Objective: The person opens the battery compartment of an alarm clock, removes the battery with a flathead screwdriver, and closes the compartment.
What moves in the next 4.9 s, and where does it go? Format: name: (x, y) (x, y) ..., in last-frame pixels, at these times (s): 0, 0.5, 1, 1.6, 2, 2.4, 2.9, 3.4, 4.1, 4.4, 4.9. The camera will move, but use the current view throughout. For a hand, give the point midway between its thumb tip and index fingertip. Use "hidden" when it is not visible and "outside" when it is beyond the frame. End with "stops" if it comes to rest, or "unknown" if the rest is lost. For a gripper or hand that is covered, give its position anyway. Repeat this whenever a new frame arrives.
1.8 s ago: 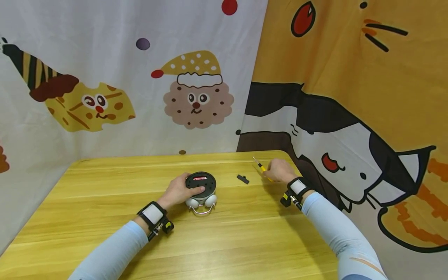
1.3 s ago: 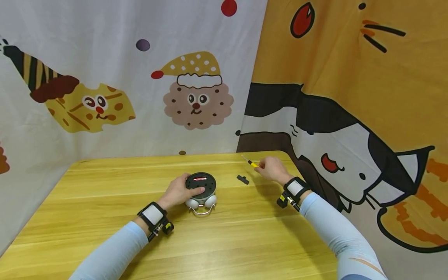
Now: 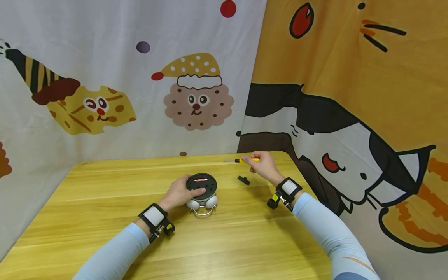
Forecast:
yellow-handled flathead screwdriver: (242, 160) (242, 161) (236, 161) (233, 161) (230, 161) (227, 162) (223, 164) (220, 166) (219, 166) (215, 167) (213, 168)
right hand: (247, 162) (248, 154) (245, 153) (241, 148) (240, 147) (233, 148) (228, 149) (224, 152) (221, 154) (217, 155) (213, 158)

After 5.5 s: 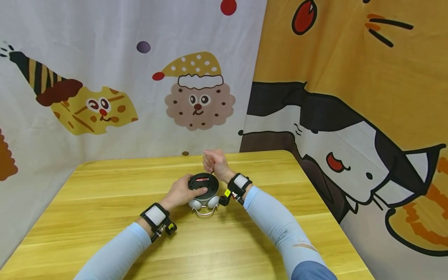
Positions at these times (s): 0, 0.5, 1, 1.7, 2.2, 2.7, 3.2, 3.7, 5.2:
yellow-handled flathead screwdriver: (214, 167) (214, 166) (214, 165) (216, 165) (218, 166) (220, 167) (216, 166) (220, 166) (223, 166)
right hand: (211, 158) (212, 156) (213, 155) (214, 155) (223, 155) (226, 154) (221, 153) (221, 156) (230, 152)

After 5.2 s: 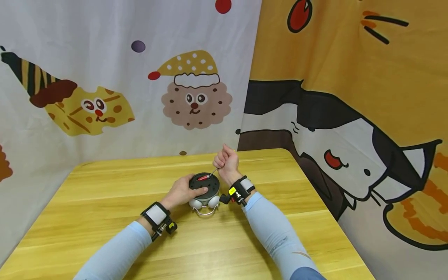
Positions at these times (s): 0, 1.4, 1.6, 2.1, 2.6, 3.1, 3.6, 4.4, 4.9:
yellow-handled flathead screwdriver: (221, 165) (230, 162) (232, 161) (237, 162) (242, 163) (247, 166) (253, 168) (259, 172) (260, 173)
right hand: (228, 151) (232, 151) (231, 151) (234, 151) (239, 152) (244, 154) (249, 157) (255, 157) (256, 162)

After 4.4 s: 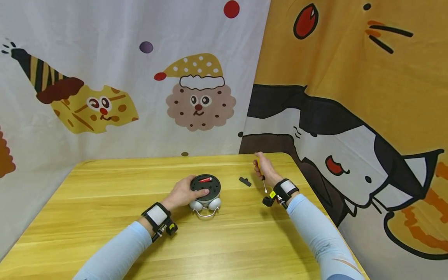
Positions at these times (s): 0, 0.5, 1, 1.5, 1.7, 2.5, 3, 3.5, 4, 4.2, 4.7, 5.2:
yellow-handled flathead screwdriver: (261, 175) (261, 176) (263, 180) (259, 182) stops
right hand: (257, 160) (258, 165) (261, 170) (260, 173) (260, 175) (259, 177) (259, 176) (256, 169) (234, 174) (225, 178) (214, 182) (213, 181)

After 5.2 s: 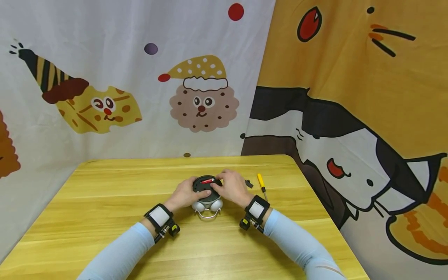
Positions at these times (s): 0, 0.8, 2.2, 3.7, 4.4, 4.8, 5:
small red battery: (208, 181) (207, 182) (205, 181) (225, 175) (245, 174) (255, 174) (260, 173)
right hand: (215, 183) (213, 182) (209, 178) (229, 173) (250, 171) (261, 171) (266, 170)

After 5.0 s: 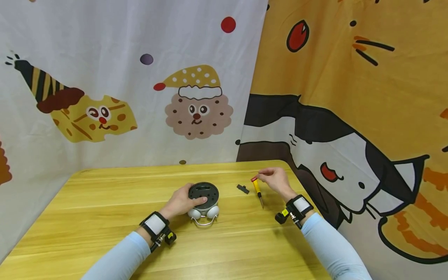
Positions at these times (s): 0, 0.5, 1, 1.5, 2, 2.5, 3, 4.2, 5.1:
small red battery: (255, 178) (262, 181) (268, 188) (270, 188) (272, 189) (272, 189) (273, 189) (275, 194) hidden
right hand: (260, 175) (268, 177) (274, 184) (277, 187) (277, 188) (278, 188) (279, 185) (276, 190) (260, 174)

